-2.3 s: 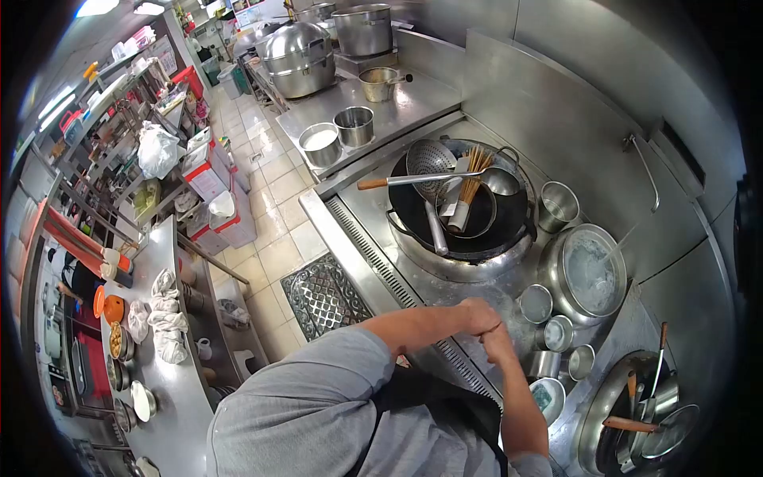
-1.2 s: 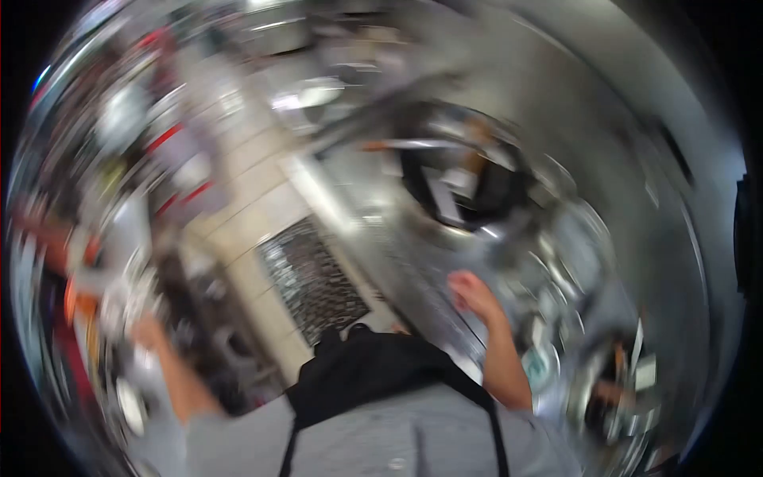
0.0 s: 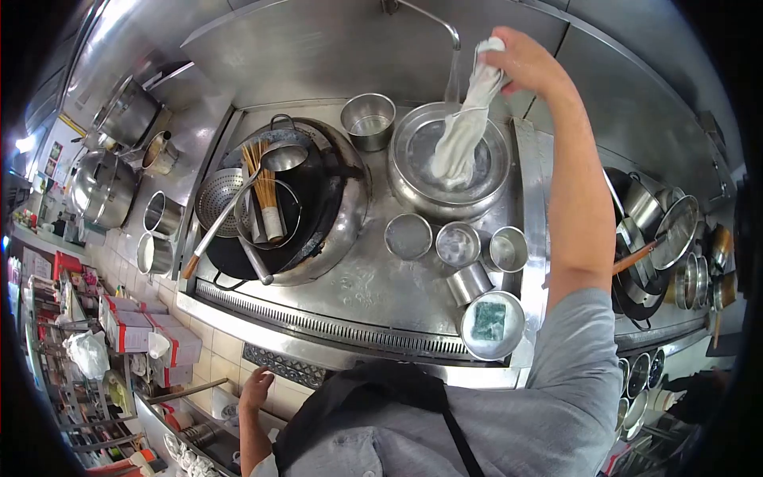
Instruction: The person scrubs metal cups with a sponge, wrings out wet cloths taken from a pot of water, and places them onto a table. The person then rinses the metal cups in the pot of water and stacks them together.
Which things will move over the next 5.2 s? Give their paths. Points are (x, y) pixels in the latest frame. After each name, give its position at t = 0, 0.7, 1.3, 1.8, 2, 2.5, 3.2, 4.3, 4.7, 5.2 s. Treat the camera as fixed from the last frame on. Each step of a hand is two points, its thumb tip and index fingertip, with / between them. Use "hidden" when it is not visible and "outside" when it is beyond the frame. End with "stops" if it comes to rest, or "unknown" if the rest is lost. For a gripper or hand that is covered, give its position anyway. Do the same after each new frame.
white cloth: (466, 123) (437, 109) (436, 183) (358, 246) (340, 273) (365, 277) hidden hidden hidden hidden
left hand: (272, 377)/(266, 369) (405, 224)/(384, 169) (440, 167)/(439, 153) (343, 269)/(351, 267) (323, 260)/(352, 266) (370, 282)/(375, 283) (364, 321)/(359, 313) (200, 467)/(196, 473) (219, 425)/(210, 434) (263, 379)/(256, 372)
right hand: (483, 60)/(486, 55) (457, 40)/(456, 34) (412, 221)/(427, 178) (352, 228)/(360, 210) (338, 285)/(344, 256) (361, 249)/(356, 252) (363, 281)/(367, 278) (338, 295)/(342, 283) (462, 162)/(473, 150) (462, 90)/(463, 93)

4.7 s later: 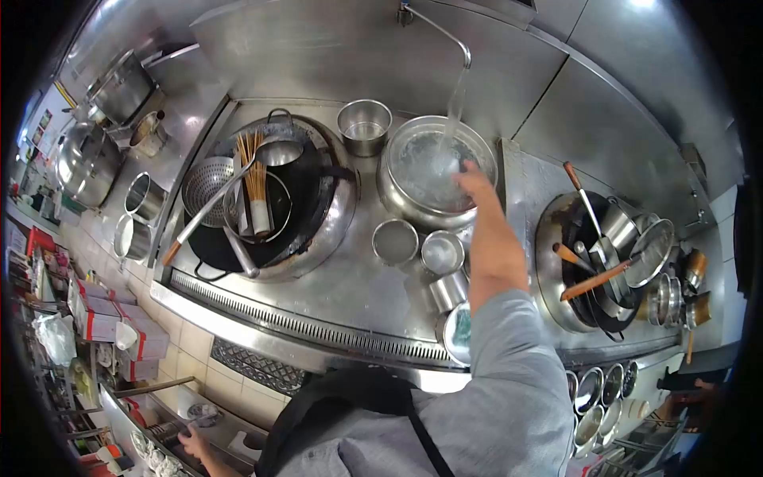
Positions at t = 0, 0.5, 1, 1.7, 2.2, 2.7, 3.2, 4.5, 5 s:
white cloth with pink mark: hidden (455, 147) (425, 170) (373, 176) (332, 234) (340, 291) (360, 272) (114, 356) (133, 330)
left hand: (189, 425)/(179, 433) (240, 378)/(232, 370) (295, 345)/(287, 326) (350, 160)/(349, 139) (323, 246)/(338, 238) (322, 272)/(350, 275) (378, 281)/(377, 281) (122, 357)/(129, 365) (133, 334)/(135, 331)
right hand: (453, 174)/(464, 164) (466, 105)/(465, 108) (427, 186)/(430, 185) (386, 226)/(398, 193) (311, 225)/(320, 189) (368, 271)/(362, 257) (350, 247)/(354, 241) (105, 353)/(107, 347) (131, 333)/(132, 328)

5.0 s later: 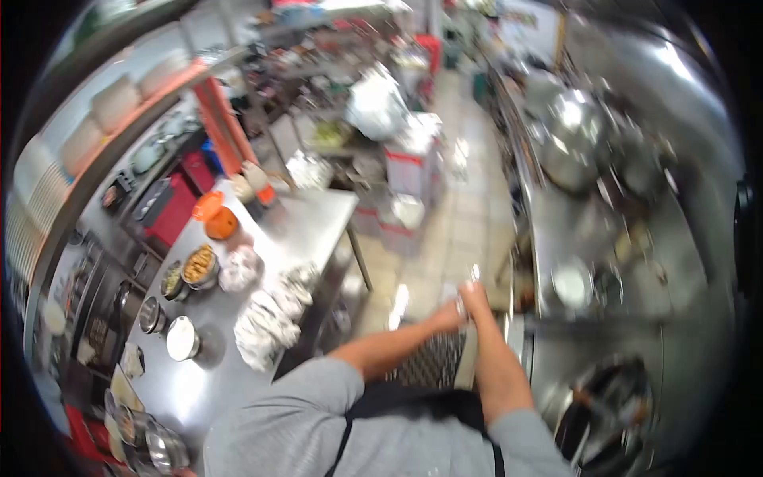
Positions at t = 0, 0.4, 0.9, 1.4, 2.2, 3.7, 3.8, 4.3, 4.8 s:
white cloth with pink mark: (466, 298) (303, 92) (210, 55) hidden hidden hidden hidden hidden hidden
left hand: (470, 312)/(468, 305) (316, 105)/(280, 89) (251, 35)/(234, 19) (410, 343)/(417, 323) outside/(476, 475) outside outside outside unknown
right hand: (458, 288)/(462, 285) (466, 290)/(472, 288) (455, 309)/(455, 310) (461, 331)/(465, 324) outside outside outside unknown

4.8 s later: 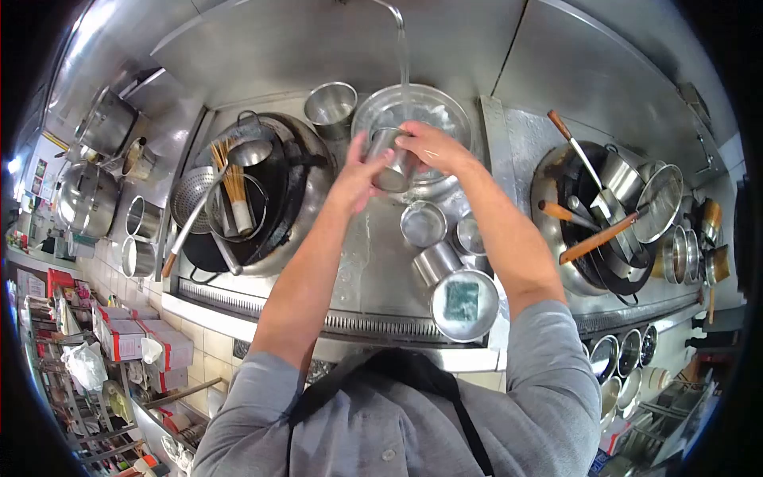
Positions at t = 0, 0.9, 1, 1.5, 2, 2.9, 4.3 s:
steel cup: (391, 161) (311, 285) (311, 287) (317, 290) (311, 294) (307, 304) (293, 312)
steel cup: (423, 224) (397, 142) (388, 134) (412, 139) (324, 276) (312, 296) (294, 302)
steel cup: (438, 264) (438, 264) (438, 264) (438, 264) (438, 264) (438, 264) (420, 137)
left hand: (390, 152)/(377, 140) (274, 284)/(316, 277) (276, 288)/(315, 280) (279, 290)/(317, 284) (285, 273)/(308, 268) (280, 288)/(308, 284) (262, 304)/(291, 294)
right hand: (400, 143)/(397, 137) (412, 137)/(410, 136) (408, 144)/(409, 143) (427, 140)/(416, 137) (336, 267)/(338, 262) (419, 240)/(457, 218) (407, 148)/(409, 143)

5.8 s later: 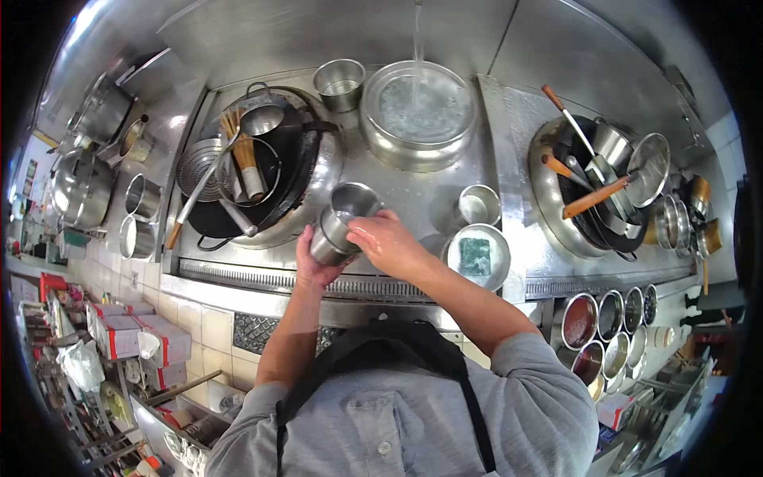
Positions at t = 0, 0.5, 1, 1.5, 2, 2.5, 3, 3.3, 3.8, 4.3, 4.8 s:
steel cup: (331, 244) (338, 235) (349, 234) (357, 225) (339, 237) (305, 264) (294, 254) (327, 227) (370, 223) (271, 300) (279, 412)
steel cup: (339, 229) (355, 211) (354, 221) (361, 217) (342, 231) (302, 259) (291, 247) (324, 219) (369, 218) (270, 303) (277, 412)
steel cup: (353, 209) (377, 184) (351, 200) (363, 209) (344, 220) (298, 250) (285, 242) (317, 213) (366, 215) (256, 320) (269, 419)
steel cup: (478, 206) (478, 206) (478, 206) (475, 202) (418, 107) (418, 107) (366, 193) (362, 229) (370, 234) (246, 317) (272, 422)
left hand: (305, 225)/(339, 218) (311, 214)/(343, 207) (327, 215)/(341, 209) (329, 218)/(335, 211) (311, 234)/(323, 226) (280, 264)/(304, 250) (267, 260)/(294, 244) (296, 230)/(324, 221) (344, 213)/(360, 216) (276, 325)/(262, 303) (284, 419)/(279, 421)
right hand: (351, 238)/(353, 232) (394, 195)/(396, 194) (353, 229)/(354, 223) (459, 191)/(471, 182) (436, 105)/(430, 105) (437, 107)/(429, 105) (378, 187)/(377, 189) (372, 217)/(369, 205) (388, 215)/(392, 200) (301, 293)/(289, 260) (287, 331)/(260, 306)

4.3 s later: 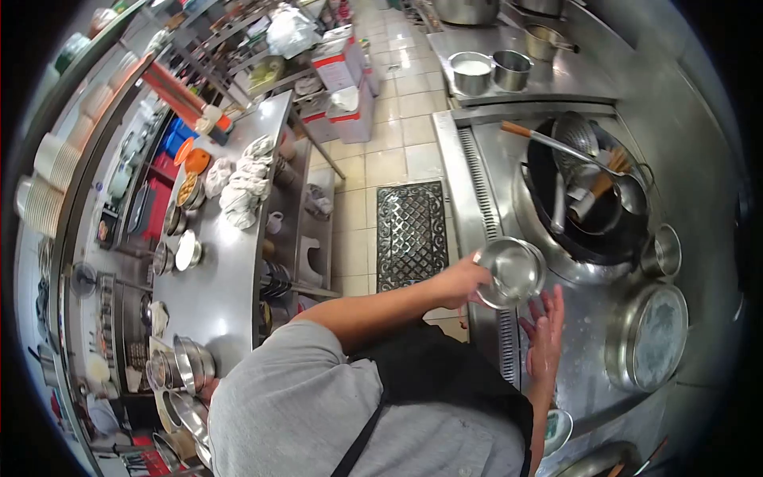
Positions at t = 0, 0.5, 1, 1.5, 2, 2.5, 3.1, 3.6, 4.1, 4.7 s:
steel cup: (513, 273) (343, 266) (286, 371) hidden hidden hidden hidden hidden hidden hidden
steel cup: (509, 273) (343, 265) (285, 371) hidden hidden hidden hidden hidden hidden hidden
steel cup: (505, 273) (343, 262) (285, 370) hidden hidden hidden hidden hidden hidden hidden
steel cup: (521, 272) (339, 266) (286, 373) hidden hidden hidden hidden hidden hidden hidden
large steel pot: (655, 337) (655, 337) (655, 337) (655, 337) (655, 337) (655, 337) (657, 337) (673, 339) (682, 374) (677, 395)
left hand: (488, 284)/(505, 262) (338, 273)/(331, 265) (288, 377)/(288, 373) (280, 354)/(285, 353) (327, 249)/(331, 252) (431, 224)/(431, 213) (635, 328)/(632, 316) (681, 307)/(684, 303) unknown
right hand: (545, 317)/(560, 290) (457, 277)/(480, 246) (457, 285)/(477, 253) (458, 290)/(484, 254) (472, 345)/(497, 332) (535, 423)/(541, 421) (654, 387)/(650, 391) (657, 394)/(658, 394) (690, 409)/(686, 407) (689, 422)/(683, 433)

